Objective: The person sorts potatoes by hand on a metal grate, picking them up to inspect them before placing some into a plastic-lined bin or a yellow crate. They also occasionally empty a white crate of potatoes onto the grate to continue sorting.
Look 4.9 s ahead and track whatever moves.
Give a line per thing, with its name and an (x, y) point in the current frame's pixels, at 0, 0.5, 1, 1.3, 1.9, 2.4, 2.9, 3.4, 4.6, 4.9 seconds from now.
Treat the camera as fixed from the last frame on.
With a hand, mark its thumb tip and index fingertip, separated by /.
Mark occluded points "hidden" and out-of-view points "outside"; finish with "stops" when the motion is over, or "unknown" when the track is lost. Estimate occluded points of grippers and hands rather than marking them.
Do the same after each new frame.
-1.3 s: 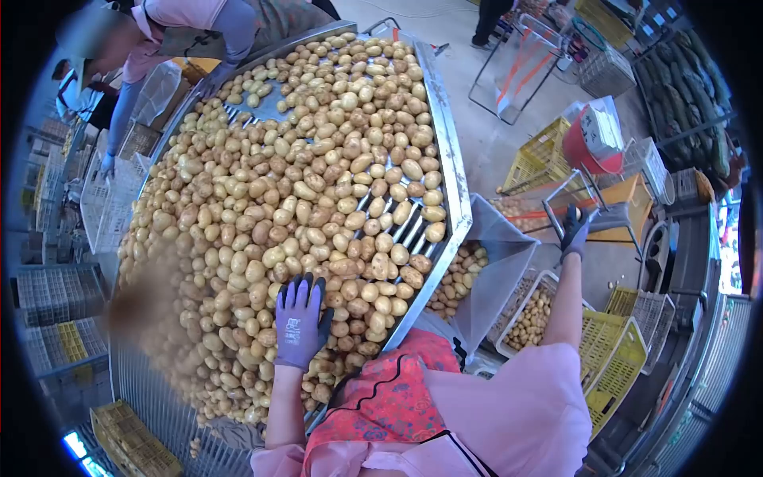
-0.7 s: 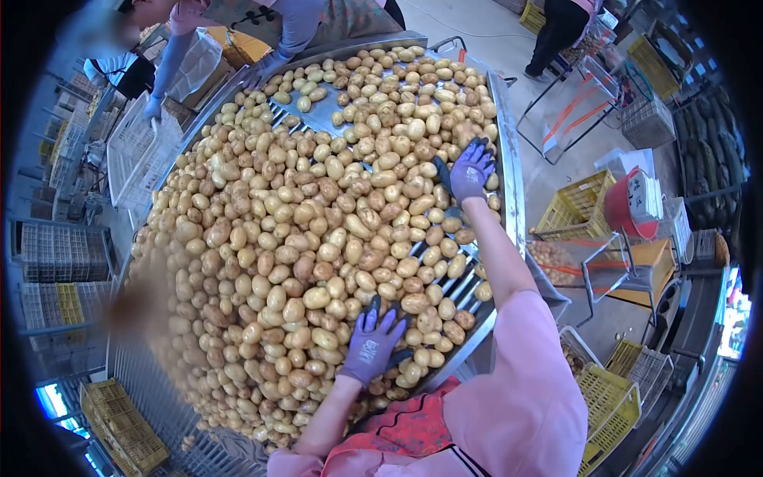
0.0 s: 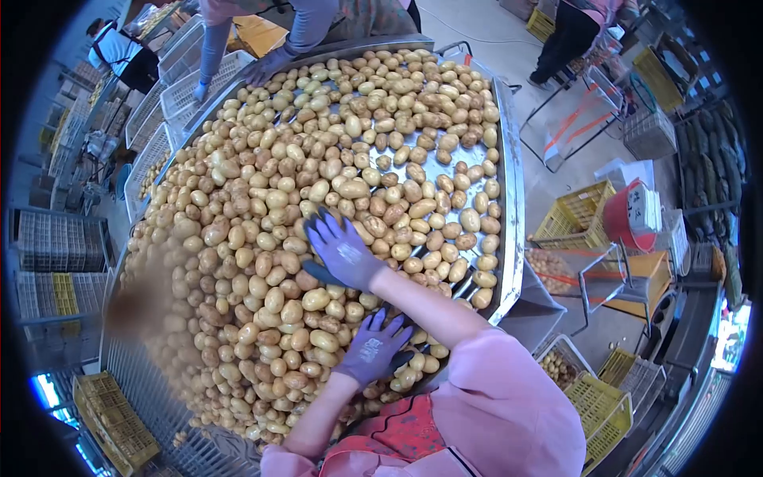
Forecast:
pale yellow potato: hidden hidden hidden hidden hidden (315, 240) (369, 280) hidden hidden hidden
left hand: (407, 353)/(409, 323) (318, 275)/(311, 243) (327, 274)/(320, 237) (327, 275)/(318, 238) (314, 228)/(307, 204) (325, 254)/(326, 243) (377, 301)/(357, 259) (336, 324)/(330, 294) (321, 228)/(311, 225) (328, 228)/(312, 218)
right hand: (310, 264)/(310, 226) (383, 107)/(377, 95) (373, 90)/(373, 81) (368, 98)/(366, 88) (561, 359)/(570, 356) (413, 205)/(439, 182) (379, 259)/(363, 253) (564, 361)/(578, 361) (334, 140)/(333, 135) (343, 138)/(340, 133)

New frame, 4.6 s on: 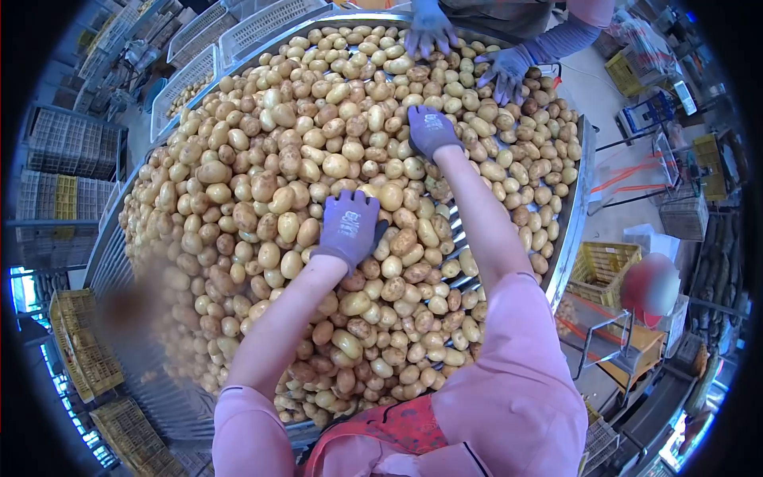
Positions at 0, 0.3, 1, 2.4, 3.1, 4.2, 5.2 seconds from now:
blemished brown potato: hidden hidden (453, 288) (605, 354) hidden hidden hidden
left hand: (379, 218)/(368, 210) (386, 220)/(370, 203) (376, 179)/(376, 162) (383, 328)/(385, 290) (465, 191)/(462, 167) (432, 257)/(439, 227) (398, 175)/(406, 153)
right hand: (416, 121)/(414, 115) (426, 123)/(423, 116) (441, 284)/(446, 277) (613, 347)/(610, 340) (498, 178)/(526, 168) (463, 165)/(470, 145) (477, 257)/(487, 239)

